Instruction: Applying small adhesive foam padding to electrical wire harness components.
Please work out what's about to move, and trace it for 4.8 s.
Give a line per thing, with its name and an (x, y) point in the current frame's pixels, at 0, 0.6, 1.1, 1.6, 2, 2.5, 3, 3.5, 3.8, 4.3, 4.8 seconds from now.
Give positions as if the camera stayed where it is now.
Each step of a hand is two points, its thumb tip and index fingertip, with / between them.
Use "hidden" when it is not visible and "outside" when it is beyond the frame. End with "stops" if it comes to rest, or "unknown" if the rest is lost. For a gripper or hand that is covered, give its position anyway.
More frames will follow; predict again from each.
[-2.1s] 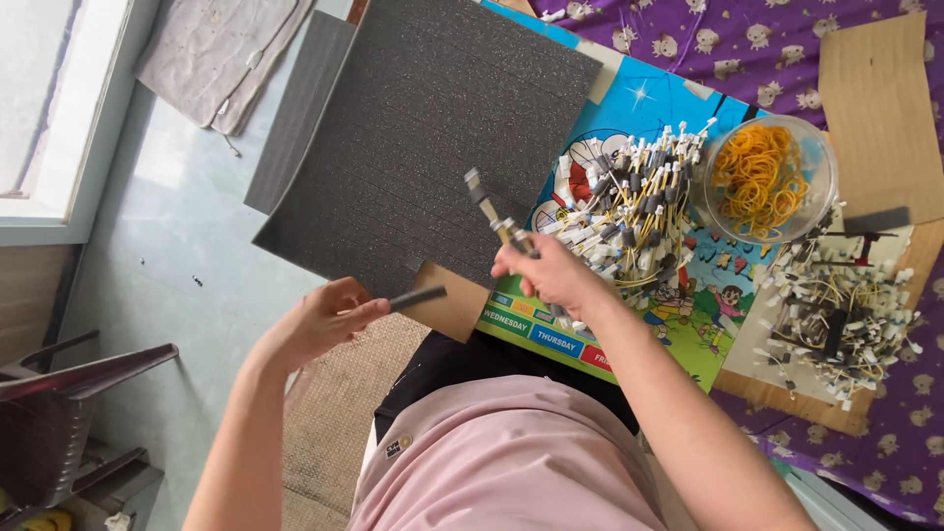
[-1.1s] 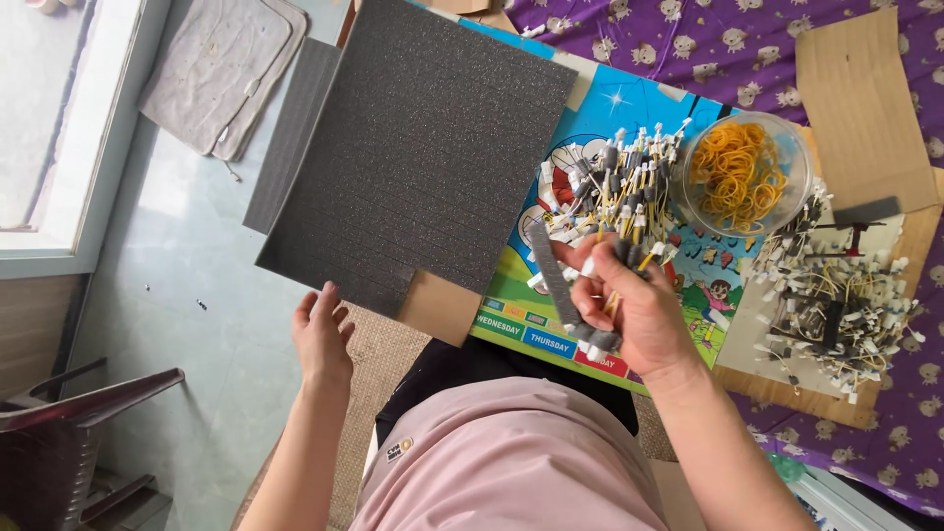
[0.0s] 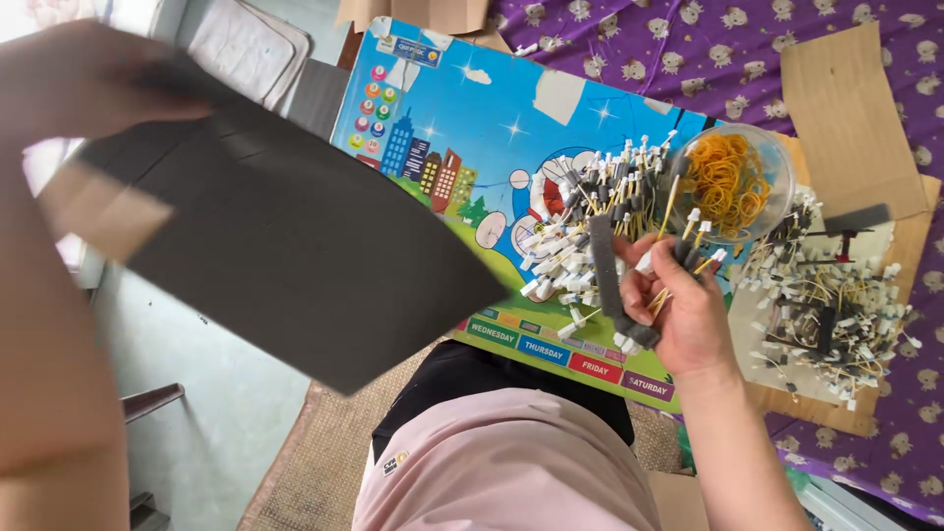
large dark foam sheet with brown backing: (273, 229) (404, 199) (431, 187) stops
small bunch of foam-padded yellow wires: (665, 288) (660, 307) (616, 290) (597, 328) (615, 320) (606, 336) (624, 335) (616, 341) (620, 314) (607, 327) (609, 333)
gray adhesive foam strip: (606, 268) (596, 286) (558, 263) (535, 274) (544, 280) (549, 285) (543, 304) (542, 286) (565, 292) (546, 285) (551, 296)
yellow wire harness with white connectors: (670, 204) (658, 227) (618, 215) (558, 221) (514, 225) (514, 235) (485, 296) (508, 317) (522, 255) (485, 268) (482, 297)
left hand: (225, 94)/(222, 64) (432, 213)/(446, 140) (534, 259)/(540, 241) (520, 281)/(515, 290) (541, 290)/(523, 299) (547, 291)/(519, 299) (517, 303)/(531, 290) (526, 269)/(541, 217) (542, 336)/(556, 318) (536, 318)/(553, 259) (544, 319)/(558, 276)
right hand: (668, 245)/(647, 250) (654, 271)/(641, 275) (607, 252)/(588, 257) (581, 275)/(558, 256) (580, 290)/(562, 261) (566, 304)/(553, 273) (600, 296)/(587, 289) (568, 312)/(566, 315) (589, 279)/(593, 289) (577, 301)/(579, 302) (586, 285)/(575, 299)

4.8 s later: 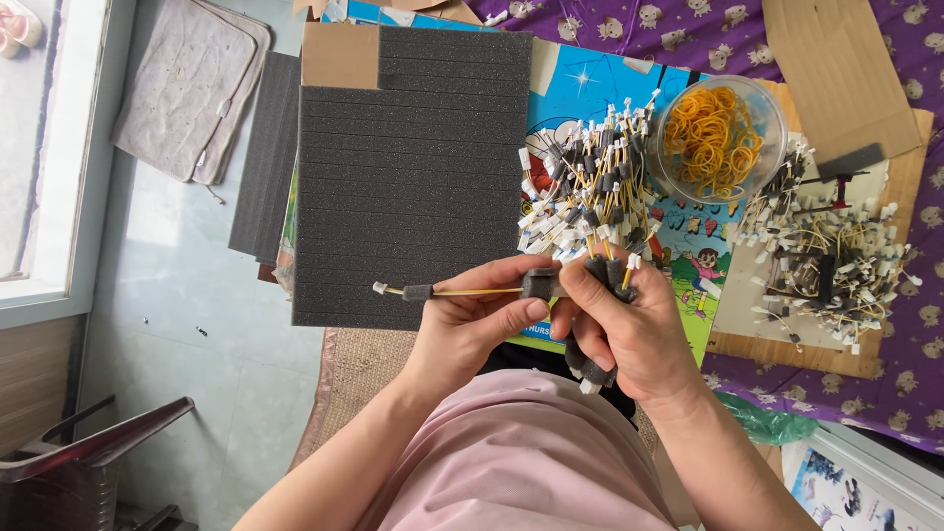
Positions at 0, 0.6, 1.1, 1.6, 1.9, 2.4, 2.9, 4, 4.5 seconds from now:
small bunch of foam-padded yellow wires: (602, 317) (557, 280) (466, 220) (462, 226) (607, 219) (600, 280) (606, 304) (609, 307) (610, 315)
gray adhesive foam strip: hidden hidden (327, 95) (111, 99) (262, 195) (426, 252) (546, 274) (549, 288) (534, 312)
yellow wire harness with white connectors: hidden hidden hidden hidden hidden hidden (510, 217) (478, 262) (465, 286)
left hand: (534, 309)/(545, 263) (484, 280)/(484, 282) (363, 119)/(356, 88) (21, 110)/(85, 93) (241, 168)/(205, 119) (435, 236)/(432, 184) (538, 284)/(544, 261) (521, 286)/(524, 264) (506, 307)/(531, 309)
right hand: (574, 270)/(564, 286) (521, 246)/(503, 250) (443, 203)/(438, 170) (446, 210)/(443, 172) (556, 190)/(541, 177) (575, 270)/(582, 247) (581, 278)/(574, 256) (602, 271)/(581, 275) (582, 286)/(568, 292)

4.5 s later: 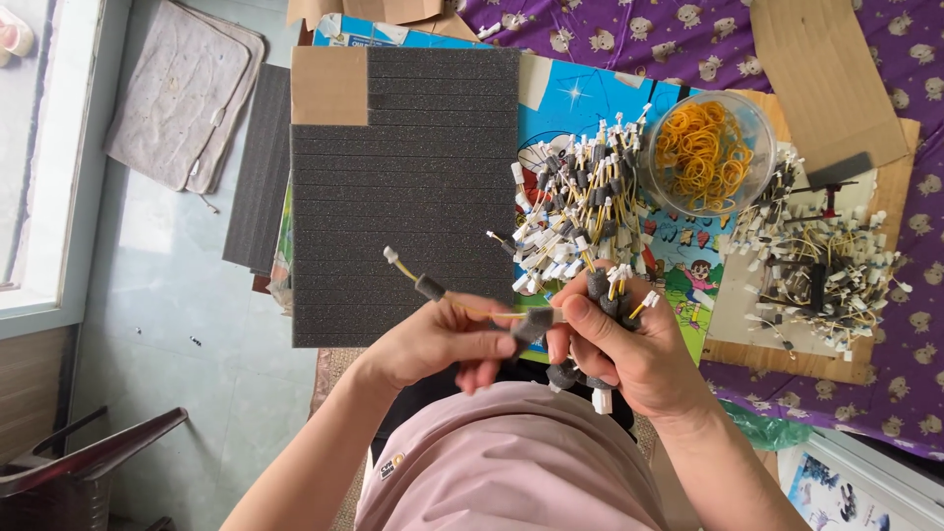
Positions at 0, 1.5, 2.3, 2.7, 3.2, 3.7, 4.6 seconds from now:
small bunch of foam-padded yellow wires: (605, 332) (607, 321) (554, 314) (545, 305) (501, 312) (498, 312) (589, 319)
gray adhesive foam strip: (529, 327) (540, 288) hidden hidden hidden hidden hidden
yellow wire harness with white connectors: (460, 302) (470, 296) (506, 305) hidden hidden hidden hidden
gray adhesive foam strip: hidden hidden hidden hidden (324, 125) (267, 133) (460, 290)
left hand: (502, 322)/(527, 324) (530, 326)/(545, 251) (521, 341)/(514, 340) (456, 255)/(459, 252) (364, 129)/(347, 127) (250, 103)/(271, 118) (470, 281)/(478, 264)
right hand: (577, 303)/(563, 308) (575, 291)/(571, 297) (517, 284)/(499, 294) (512, 275)/(510, 255) (485, 312)/(467, 274) (487, 314)/(471, 271) (559, 294)/(562, 292)

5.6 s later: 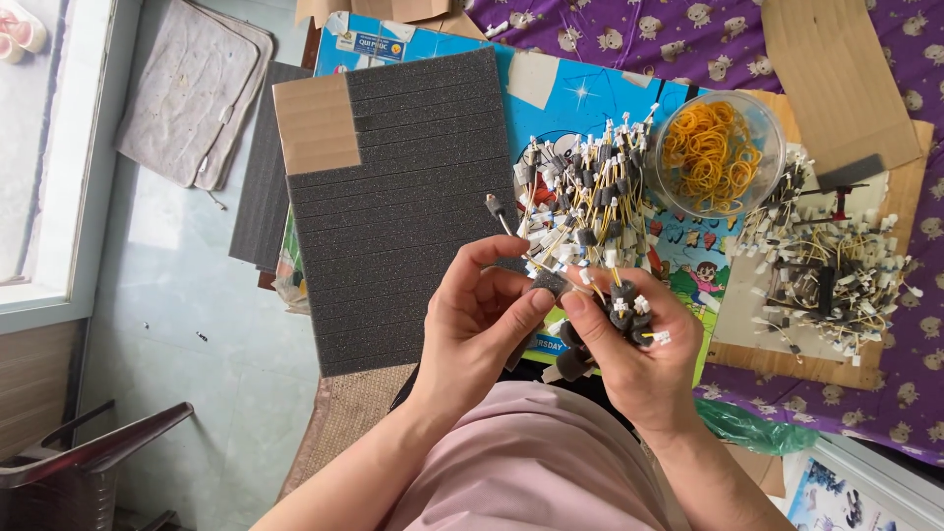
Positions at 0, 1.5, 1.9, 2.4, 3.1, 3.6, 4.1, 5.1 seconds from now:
small bunch of foam-padded yellow wires: (608, 327) (633, 311) (610, 337) (603, 337) (588, 321) (498, 319) (507, 314) (626, 382)
gray adhesive foam strip: (540, 299) (569, 283) (547, 283) (537, 301) (550, 356) hidden hidden hidden
yellow wire harness with white connectors: (519, 245) (525, 239) (485, 266) (472, 301) (559, 322) hidden hidden hidden
gray adhesive foam strip: hidden hidden hidden hidden hidden (317, 176) (149, 163) (591, 326)
left hand: (542, 301)/(525, 248) (534, 336)/(556, 316) (532, 326)/(548, 279) (539, 330)/(550, 276) (504, 306)/(502, 321) (350, 193)/(332, 169) (97, 167)/(115, 151) (580, 340)/(567, 335)
right hand: (577, 300)/(581, 282) (612, 274)/(613, 279) (579, 312)/(586, 302) (576, 299)/(575, 306) (565, 287)/(550, 284) (482, 323)/(460, 277) (489, 320)/(479, 284) (617, 326)/(600, 315)

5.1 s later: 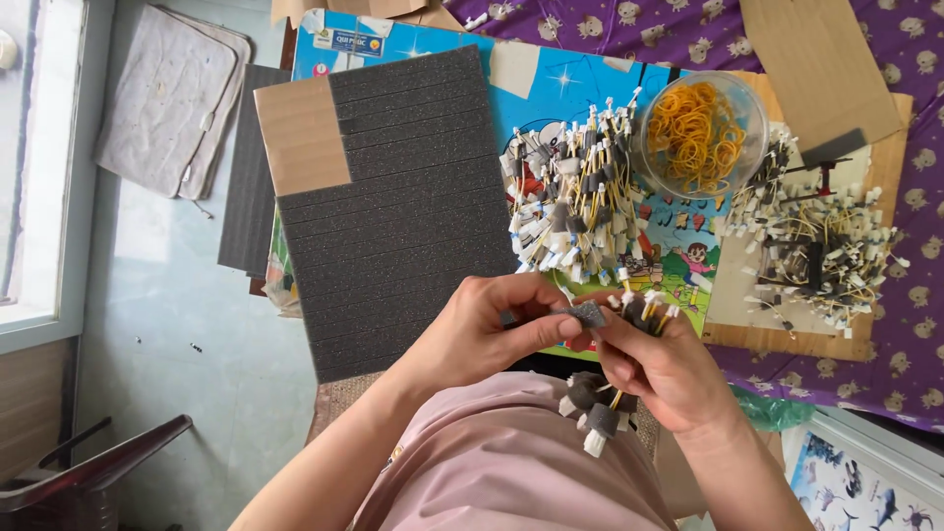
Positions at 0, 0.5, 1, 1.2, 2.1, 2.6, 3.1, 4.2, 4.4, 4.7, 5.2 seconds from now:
small bunch of foam-padded yellow wires: (619, 369) (615, 363) (602, 364) (619, 354) (632, 327) (612, 341) (608, 337) (591, 349) (584, 332) (550, 323) (497, 307)
gray adhesive foam strip: (581, 314) (566, 303) (548, 299) (555, 308) (573, 296) (549, 286) (545, 301) (535, 311) hidden hidden hidden
yellow wire harness with white connectors: hidden (531, 238) (493, 253) (513, 236) (507, 256) (467, 289) (476, 305) (466, 326) (522, 302) hidden hidden
left hand: (570, 329)/(557, 325) (557, 310)/(547, 323) (555, 305)/(543, 300) (533, 320)/(539, 304) (553, 355)/(567, 327) (536, 328)/(551, 259) (544, 330)/(556, 272) (543, 327)/(546, 290) (536, 327)/(528, 327) (511, 330)/(502, 350) (341, 199)/(324, 174)
right hand: (607, 313)/(591, 303) (592, 318)/(577, 288) (579, 332)/(564, 297) (601, 320)/(595, 299) (605, 286)/(609, 287) (585, 316)/(590, 308) (587, 298)/(578, 302) (573, 290)/(559, 295) (566, 274)/(539, 257) (517, 276)/(503, 263) (484, 316)/(458, 271)

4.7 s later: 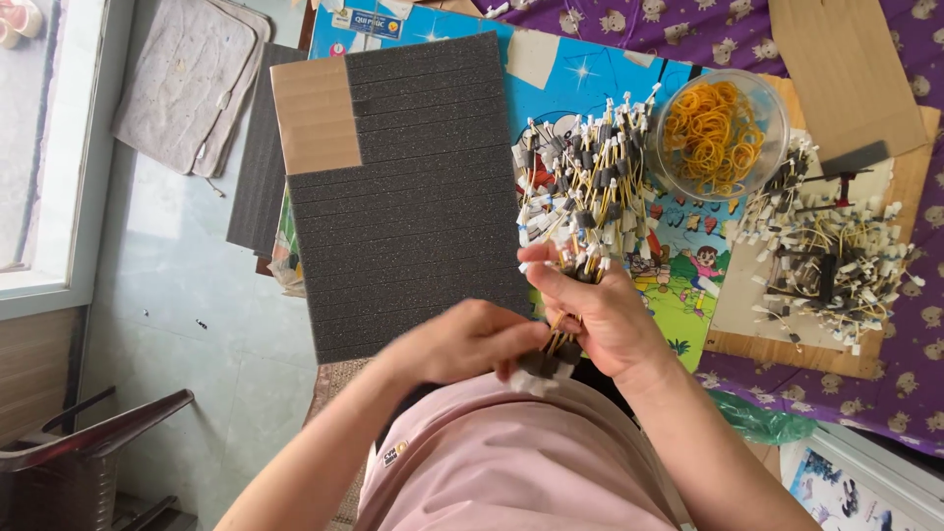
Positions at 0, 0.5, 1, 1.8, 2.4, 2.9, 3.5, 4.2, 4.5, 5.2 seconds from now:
small bunch of foam-padded yellow wires: (568, 322) (511, 304) (519, 302) (648, 303) (619, 322) (623, 312) (622, 315) (614, 356) (622, 343) (637, 326)
gray adhesive foam strip: hidden (324, 173) (123, 158) (516, 281) (572, 268) (578, 264) (580, 273) (555, 299) (556, 289) (588, 273)
yellow wire harness with white connectors: hidden hidden hidden hidden (530, 238) (541, 214) (542, 222) (487, 325) (520, 316) (534, 218)
left hand: (527, 326)/(516, 346) (363, 186)/(347, 159) (50, 178)/(79, 153) (507, 283)/(516, 265) (565, 282)/(570, 264) (565, 274)/(557, 255) (565, 275)/(549, 259) (540, 278)/(560, 257) (531, 259)/(560, 218) (569, 319)/(586, 293)
right hand: (538, 272)/(523, 258) (497, 312)/(474, 265) (497, 308)/(487, 273) (609, 272)/(619, 262) (620, 266)/(608, 259) (601, 283)/(610, 271) (595, 293)/(604, 282) (612, 322)/(608, 312) (604, 316)/(604, 309) (630, 292)/(639, 286)

